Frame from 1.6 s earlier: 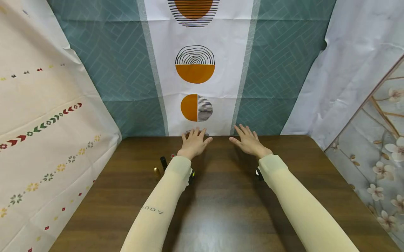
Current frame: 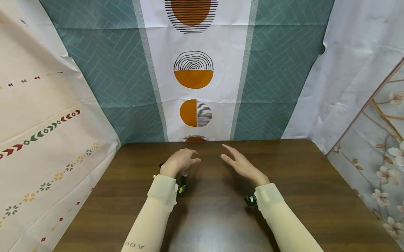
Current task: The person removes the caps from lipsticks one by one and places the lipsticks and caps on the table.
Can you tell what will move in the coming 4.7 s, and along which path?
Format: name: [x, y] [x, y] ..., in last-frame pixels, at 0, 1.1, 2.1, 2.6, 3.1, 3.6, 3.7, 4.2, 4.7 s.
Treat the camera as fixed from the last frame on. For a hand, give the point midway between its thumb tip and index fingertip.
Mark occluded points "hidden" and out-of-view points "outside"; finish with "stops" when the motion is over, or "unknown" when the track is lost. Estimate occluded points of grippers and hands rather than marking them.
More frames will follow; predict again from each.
rose-gold lipstick: [185, 176] hidden hidden [194, 174] [198, 170] [201, 169] [202, 168] [209, 163] [215, 162]
clear lipstick cap: [184, 172] hidden hidden [192, 169] [196, 166] [199, 164] [200, 163] [208, 158] [216, 156]
left hand: [197, 158] [189, 168] [186, 171] [191, 165] [195, 163] [200, 159] [201, 157] [209, 148] [216, 145]
right hand: [220, 150] [210, 159] [204, 163] [203, 163] [199, 166] [198, 167] [199, 166] [206, 161] [213, 159]

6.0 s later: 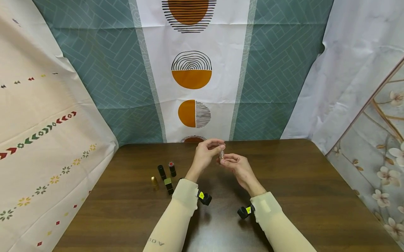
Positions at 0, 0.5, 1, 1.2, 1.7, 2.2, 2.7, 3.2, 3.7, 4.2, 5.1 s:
rose-gold lipstick: [221, 160] [220, 159] [222, 157] [223, 156] [231, 152] [237, 151] [240, 156] [247, 160] [247, 165] stops
clear lipstick cap: [222, 154] [217, 147] [218, 146] [218, 146] [222, 152] [227, 159] [231, 164] [238, 166] [240, 169] [243, 167] [244, 166]
left hand: [223, 145] [218, 137] [218, 136] [219, 137] [223, 142] [230, 150] [234, 155] [240, 158] [242, 164] [245, 165] [245, 166]
right hand: [219, 158] [219, 161] [221, 159] [222, 157] [230, 154] [236, 155] [240, 158] [246, 162] [246, 168] stops

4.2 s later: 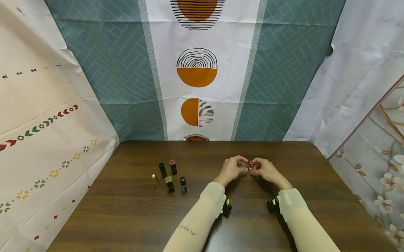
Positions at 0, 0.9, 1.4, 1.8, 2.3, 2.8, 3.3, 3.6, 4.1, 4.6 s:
left hand: [247, 166] [246, 167] [241, 158] [234, 158] [225, 156] [215, 155] [207, 161] [200, 167] [193, 175] [187, 180]
right hand: [249, 170] [249, 171] [248, 163] [244, 158] [233, 154] [224, 160] [217, 166] [215, 166] [210, 167] [205, 172]

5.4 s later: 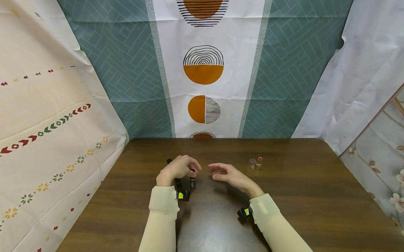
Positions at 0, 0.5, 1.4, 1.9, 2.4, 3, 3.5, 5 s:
round black lipstick with coral tip: [193, 185] [197, 184] [208, 175] [214, 170] [217, 168] [220, 165] [223, 165] [235, 157]
round black lipstick cap: [193, 176] [196, 176] [206, 165] [212, 161] [216, 160] [219, 157] [222, 157] [224, 143]
left hand: [196, 173] [199, 172] [209, 158] [214, 153] [217, 152] [220, 148] [223, 148] [224, 137]
right hand: [209, 172] [207, 174] [207, 174] [211, 168] [214, 164] [217, 161] [220, 161] [232, 155]

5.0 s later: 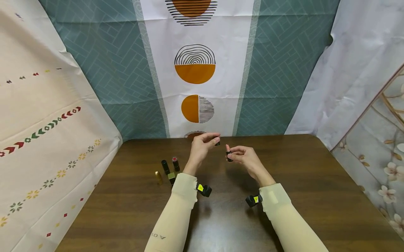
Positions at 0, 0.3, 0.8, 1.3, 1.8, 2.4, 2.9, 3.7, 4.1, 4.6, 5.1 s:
round black lipstick with coral tip: [229, 156] [233, 154] [237, 152] [244, 154] [251, 162] [256, 170] [255, 174] [254, 172] stops
round black lipstick cap: [217, 143] [220, 146] [228, 150] [235, 154] [244, 158] [249, 166] [250, 171] stops
left hand: [218, 136] [220, 139] [229, 143] [236, 147] [246, 154] [252, 164] [251, 171] [248, 172] [242, 170] [236, 168] [225, 166]
right hand: [227, 154] [231, 151] [237, 148] [244, 150] [250, 158] [256, 168] [256, 173] [255, 172] [256, 164] [244, 155] [230, 159]

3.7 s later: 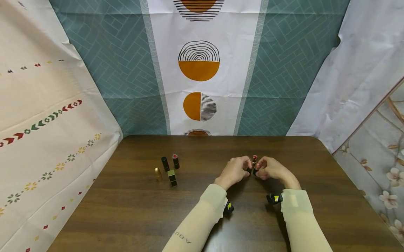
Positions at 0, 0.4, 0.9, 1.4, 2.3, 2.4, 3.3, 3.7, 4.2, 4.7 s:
square black and gold lipstick: [172, 178] [172, 178] [172, 178] [172, 178] [172, 178] [172, 178] [172, 178] [171, 181] [183, 178] [195, 172]
left hand: [248, 172] [243, 170] [236, 168] [226, 165] [197, 160] [194, 161] [179, 175] [174, 177] [184, 172] [197, 166]
right hand: [256, 172] [257, 164] [245, 155] [231, 158] [218, 162] [218, 162] [211, 168] [203, 172] [200, 173] [204, 170]

